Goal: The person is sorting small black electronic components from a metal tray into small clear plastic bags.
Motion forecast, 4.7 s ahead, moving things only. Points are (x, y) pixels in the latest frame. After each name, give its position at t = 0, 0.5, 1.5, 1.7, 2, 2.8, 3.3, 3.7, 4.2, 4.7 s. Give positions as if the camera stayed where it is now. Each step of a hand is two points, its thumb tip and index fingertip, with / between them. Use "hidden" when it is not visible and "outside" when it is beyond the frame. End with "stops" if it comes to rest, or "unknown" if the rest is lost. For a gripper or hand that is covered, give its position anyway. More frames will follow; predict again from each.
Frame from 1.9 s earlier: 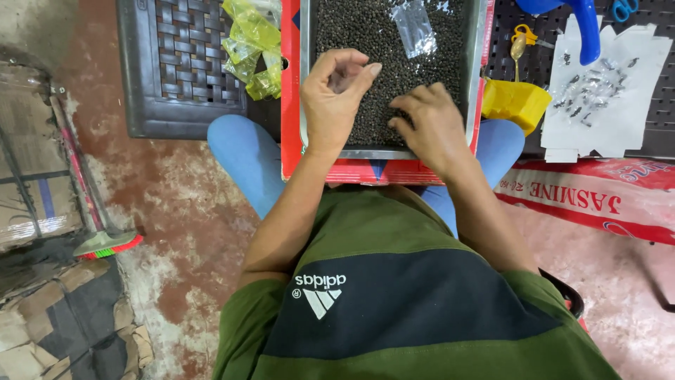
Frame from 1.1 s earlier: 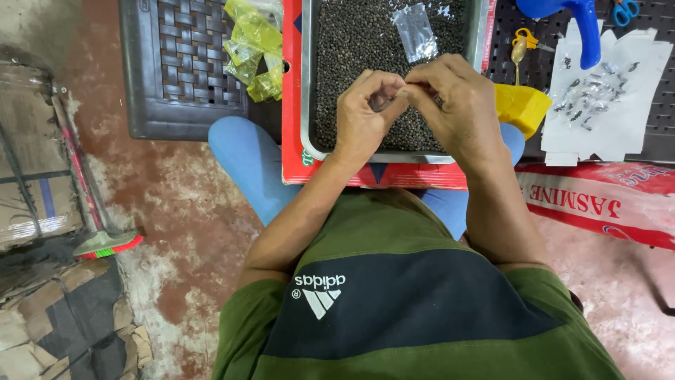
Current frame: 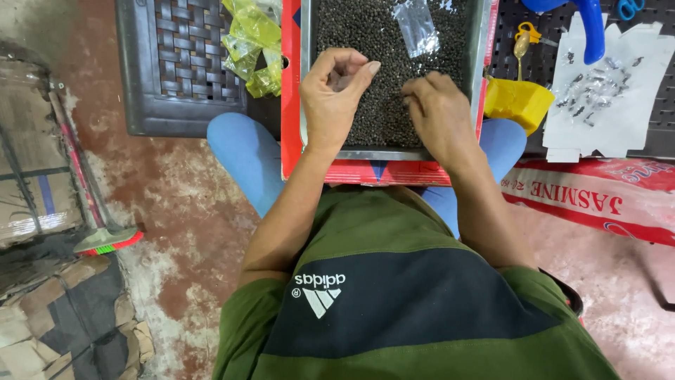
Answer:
small clear plastic bag: (344, 76) (361, 85) (380, 93) (368, 83) (360, 83) (380, 94) (406, 96) (420, 81) (421, 76) (413, 77)
left hand: (375, 66)/(366, 68) (392, 80)/(382, 79) (407, 85)/(396, 92) (398, 80)/(395, 75) (360, 59)/(384, 66) (389, 81)/(411, 80) (425, 79)/(447, 61) (413, 86)/(413, 75) (413, 87)/(411, 81) (408, 90)/(397, 90)
right hand: (410, 97)/(405, 90) (422, 84)/(416, 77) (395, 80)/(394, 75) (415, 78)/(408, 76) (411, 121)/(409, 118) (409, 122)/(407, 119) (408, 92)/(408, 87) (428, 81)/(430, 74) (429, 89)/(426, 92) (425, 86)/(429, 91)

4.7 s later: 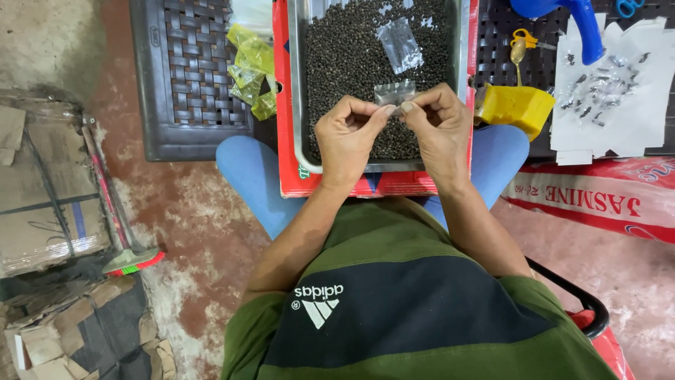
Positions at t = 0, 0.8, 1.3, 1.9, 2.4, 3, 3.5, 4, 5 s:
small clear plastic bag: (394, 95) (390, 103) (391, 106) (389, 116) (398, 114) (391, 117) (388, 116) (387, 120) (407, 119)
left hand: (390, 108)/(380, 108) (383, 105)/(380, 99) (385, 107)/(381, 102) (376, 130)/(379, 110) (387, 118)/(384, 118) (385, 115)/(385, 119) (381, 116)/(381, 113) (382, 122)/(383, 122) (399, 112)/(400, 110)
right hand: (406, 103)/(410, 107) (401, 107)/(411, 107) (401, 99)/(402, 101) (392, 108)/(399, 111) (392, 99)/(398, 114) (400, 115)/(396, 115) (396, 110)/(392, 99) (394, 114)/(389, 114) (422, 113)/(419, 112)

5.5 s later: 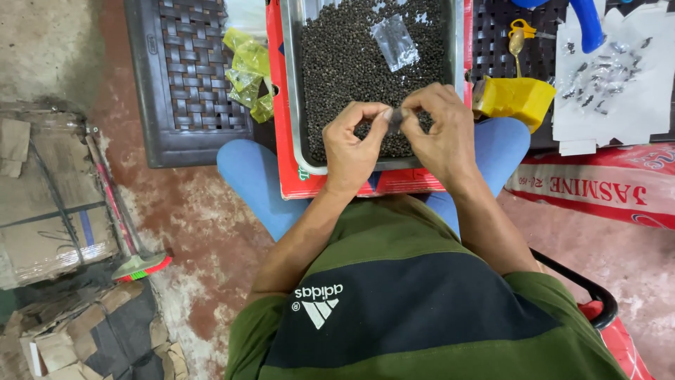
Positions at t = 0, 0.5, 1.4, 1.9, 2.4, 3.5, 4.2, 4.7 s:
small clear plastic bag: (395, 118) (392, 114) (409, 117) (395, 114) (454, 118) hidden hidden hidden
small clear plastic bag: (394, 42) (394, 42) (394, 42) (394, 42) (394, 42) (394, 42) (377, 34) (387, 35)
left hand: (388, 110)/(390, 111) (385, 111)/(386, 103) (402, 113)/(403, 106) (383, 110)/(386, 108) (451, 135)/(455, 134) (362, 162)/(354, 153) (350, 164)/(342, 159) (361, 169)/(355, 164)
right hand: (406, 111)/(402, 111) (401, 109)/(398, 106) (418, 112)/(413, 111) (452, 100)/(447, 99) (454, 128)/(453, 146) (591, 114)/(588, 115) (371, 63)/(379, 33) (389, 56)/(393, 28)

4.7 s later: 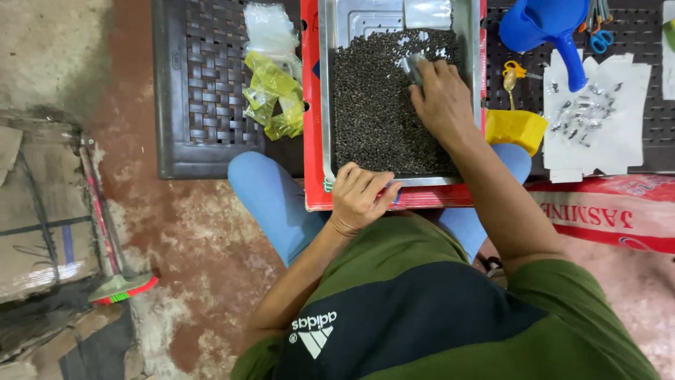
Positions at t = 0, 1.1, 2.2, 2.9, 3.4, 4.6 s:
small clear plastic bag: (412, 68) (416, 110) (408, 135) (410, 139) (418, 139) (410, 156)
left hand: (399, 183)/(390, 179) (416, 108)/(413, 111) (417, 123)/(413, 122) (417, 136)/(415, 137) (419, 150)/(425, 131) (414, 172)/(407, 159)
right hand: (414, 86)/(420, 62) (434, 111)/(427, 104) (426, 115)/(418, 107) (421, 135)/(422, 136) (426, 142)/(426, 134) (432, 166)/(416, 166)

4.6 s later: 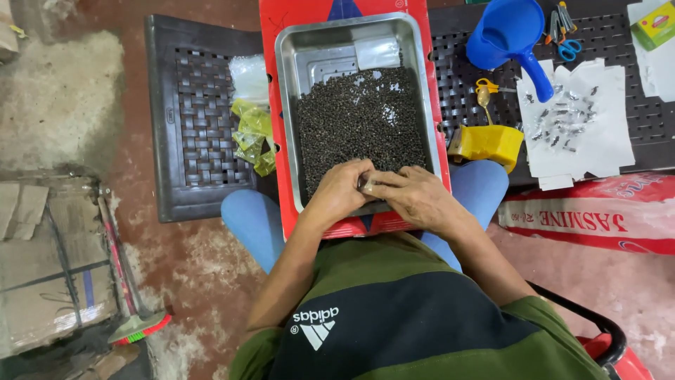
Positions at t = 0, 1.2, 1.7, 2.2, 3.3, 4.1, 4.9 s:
small clear plastic bag: (367, 184) (285, 157) (292, 161) hidden (301, 162) (342, 156) (349, 154)
left hand: (376, 197)/(367, 186) (307, 141)/(295, 159) (315, 149)/(303, 163) (319, 146)/(307, 153) (321, 147)/(316, 163) (371, 153)/(358, 155) (372, 155)/(362, 156)
right hand: (385, 192)/(370, 193) (360, 150)/(357, 146) unknown

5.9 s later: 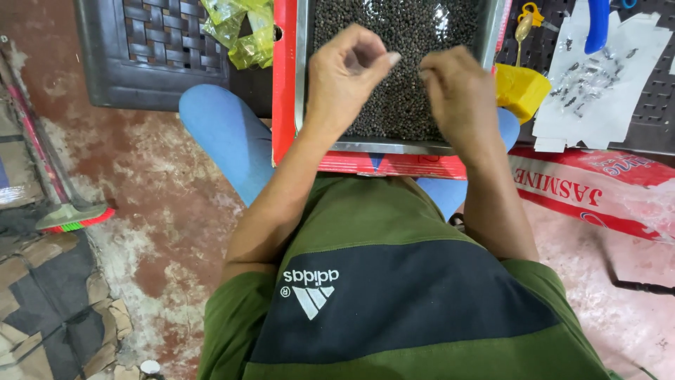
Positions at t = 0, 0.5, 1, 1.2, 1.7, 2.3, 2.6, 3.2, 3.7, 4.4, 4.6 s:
small clear plastic bag: (361, 57) (389, 71) (389, 69) (389, 70) (367, 55) (377, 67) (389, 76) (326, 37) (379, 70) (387, 74) (390, 76)
left hand: (397, 57)/(383, 60) (421, 77)/(406, 79) (419, 74)/(408, 76) (422, 74)/(409, 75) (405, 54)/(392, 59) (416, 71)/(398, 74) (421, 81)/(410, 84) (365, 32)/(351, 40) (413, 74)/(400, 77) (418, 80)/(408, 81) (418, 82)/(410, 82)
right hand: (425, 72)/(421, 68) (421, 40)/(416, 40) (417, 47)/(414, 46) (418, 56)/(405, 56) (429, 57)/(421, 53) (437, 56)/(435, 58) (424, 56)/(415, 55) (388, 93)/(389, 70) (431, 56)/(424, 55) (412, 62)/(418, 63) (414, 61)/(419, 63)

